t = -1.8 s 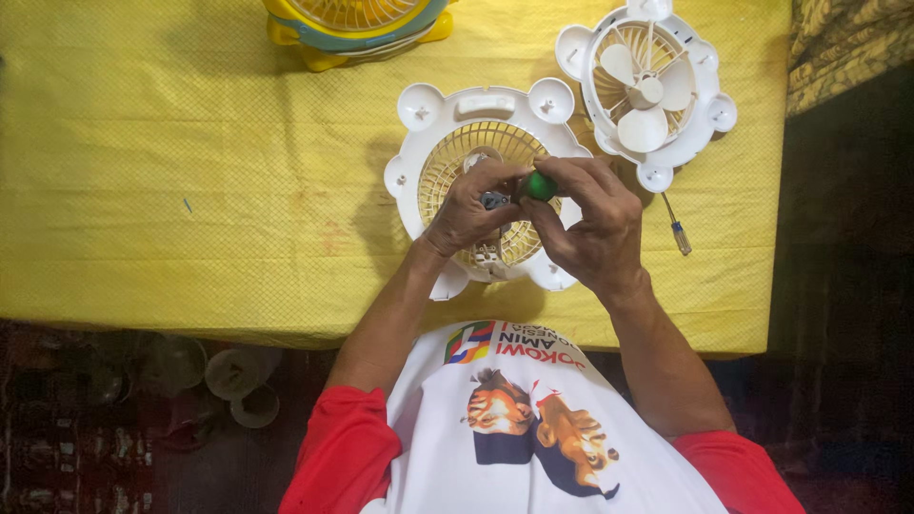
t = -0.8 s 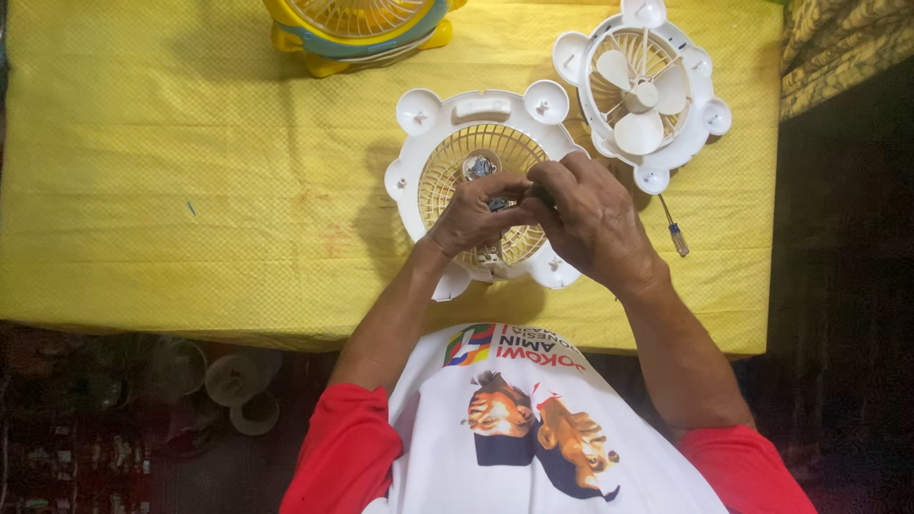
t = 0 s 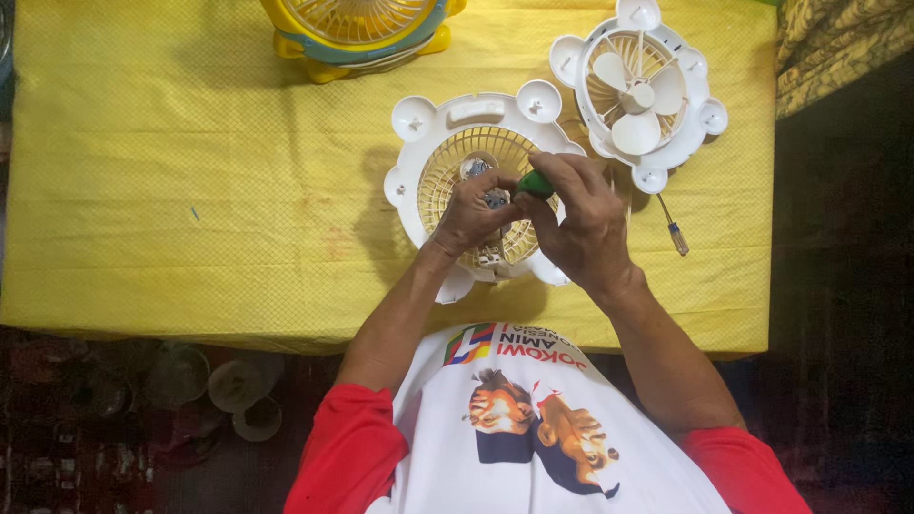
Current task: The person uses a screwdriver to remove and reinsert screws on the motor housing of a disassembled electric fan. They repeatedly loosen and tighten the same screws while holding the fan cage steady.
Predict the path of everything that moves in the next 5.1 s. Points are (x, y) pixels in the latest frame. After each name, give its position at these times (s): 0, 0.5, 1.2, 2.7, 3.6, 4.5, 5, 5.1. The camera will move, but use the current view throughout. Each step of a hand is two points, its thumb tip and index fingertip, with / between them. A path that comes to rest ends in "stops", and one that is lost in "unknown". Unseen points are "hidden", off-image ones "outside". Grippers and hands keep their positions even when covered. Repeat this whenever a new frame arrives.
green and black handled screwdriver: (531, 187) (533, 191) (538, 183) (552, 189) stops
left hand: (528, 209)/(523, 187) (531, 215)/(530, 187) (532, 211)/(527, 184) (440, 182)/(437, 145) stops
right hand: (522, 195)/(535, 156) (527, 202)/(530, 162) (531, 194)/(536, 151) (529, 203)/(544, 154) (535, 214)/(531, 183) (543, 209)/(547, 169) (543, 210)/(539, 179) (531, 218)/(539, 172)

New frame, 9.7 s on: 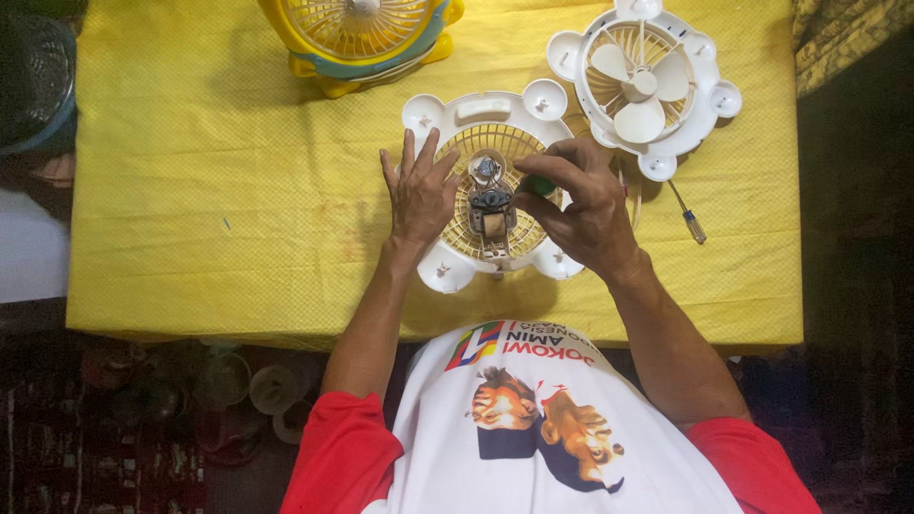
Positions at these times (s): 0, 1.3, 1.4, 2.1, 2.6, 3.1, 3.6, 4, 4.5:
left hand: (458, 182)/(458, 157) (502, 205)/(522, 165) (507, 206)/(523, 166) (504, 206)/(522, 161) (512, 210)/(522, 166) (509, 210)/(519, 161) (507, 205)/(523, 159) stops

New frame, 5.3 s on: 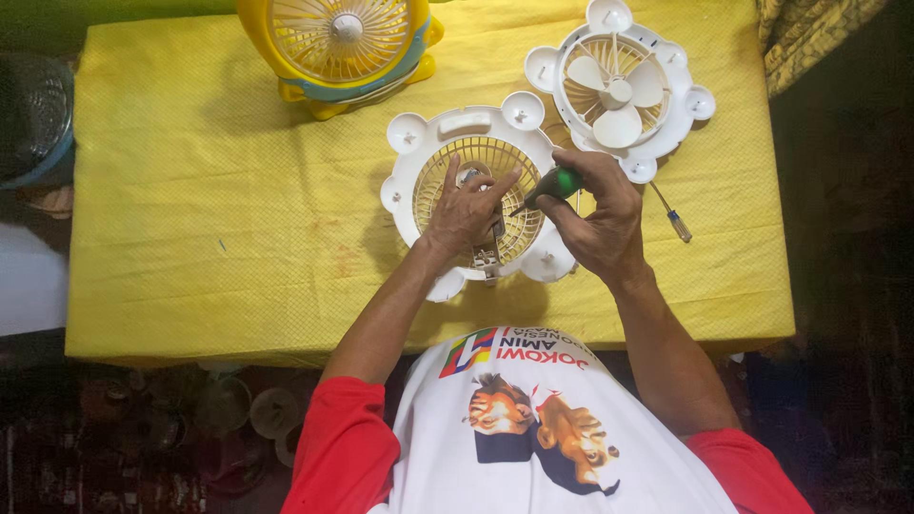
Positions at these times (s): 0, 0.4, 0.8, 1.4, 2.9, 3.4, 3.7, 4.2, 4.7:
green and black handled screwdriver: (548, 188) (552, 188) (556, 191) (620, 189) (635, 197) (534, 194) (496, 192) (485, 186) (470, 189)
left hand: (498, 216)/(517, 167) (499, 218)/(516, 167) (490, 212)/(517, 167) (525, 203)/(516, 146) (485, 204)/(473, 164) (454, 215)/(439, 172) (463, 210)/(444, 167) stops
right hand: (540, 201)/(558, 155) (544, 201)/(562, 157) (549, 203)/(569, 161) (620, 199)/(663, 155) (641, 209)/(685, 162) (535, 210)/(555, 162) (492, 210)/(498, 165) (480, 203)/(485, 157) (460, 210)/(467, 162)

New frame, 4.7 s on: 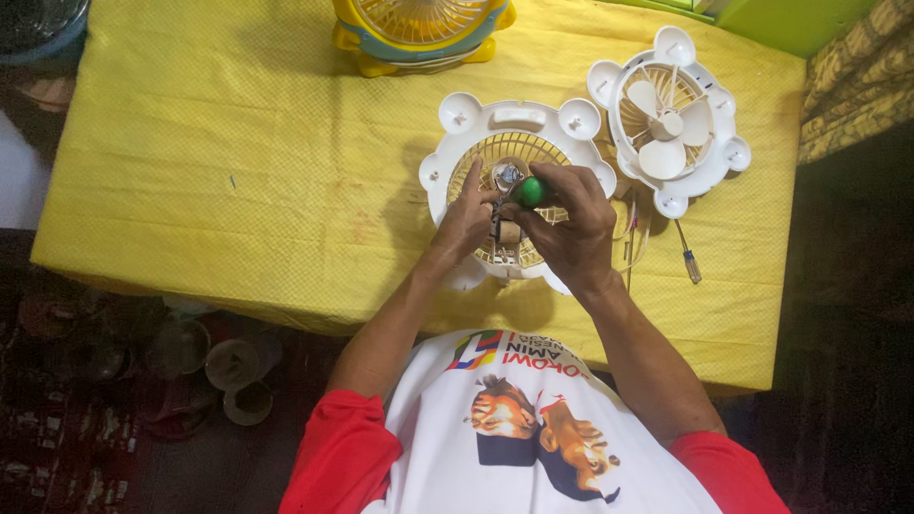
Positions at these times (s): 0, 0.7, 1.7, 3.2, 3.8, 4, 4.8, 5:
left hand: (491, 207)/(476, 157) (489, 209)/(489, 214) (452, 195)/(465, 170) (458, 189)/(467, 172) (461, 189)/(468, 170) (459, 191)/(469, 171) (452, 194)/(468, 175) (460, 192)/(470, 174)
right hand: (507, 210)/(532, 165) (508, 205)/(533, 157) (510, 207)/(516, 167) (504, 218)/(512, 160) (505, 210)/(497, 171) (501, 212)/(498, 170) (518, 214)/(502, 180) (506, 212)/(503, 168)

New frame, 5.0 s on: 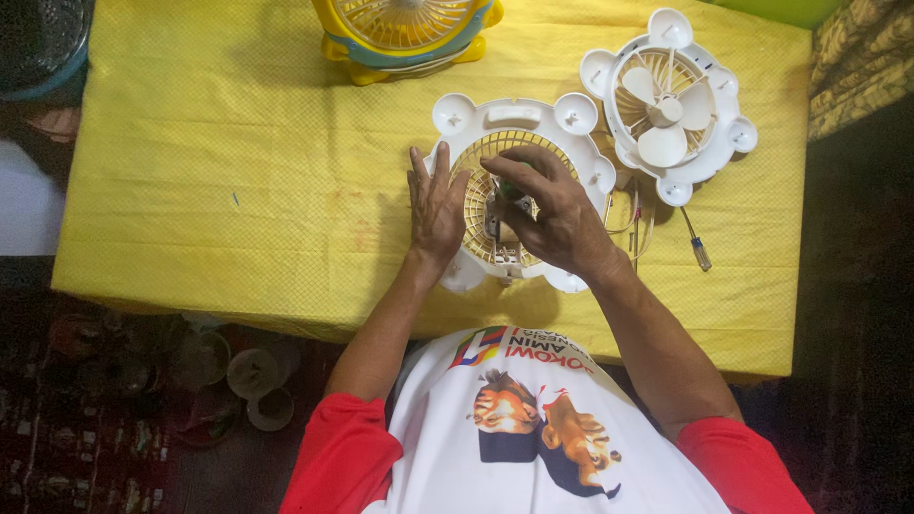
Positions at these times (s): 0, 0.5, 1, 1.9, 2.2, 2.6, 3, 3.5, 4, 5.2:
left hand: (454, 191)/(464, 172) (451, 192)/(463, 170) (454, 189)/(464, 172) (450, 193)/(465, 172) (452, 190)/(464, 170) (459, 191)/(470, 175) (500, 212)/(498, 177) (500, 215)/(504, 189) (500, 208)/(504, 193) (499, 208)/(501, 201)

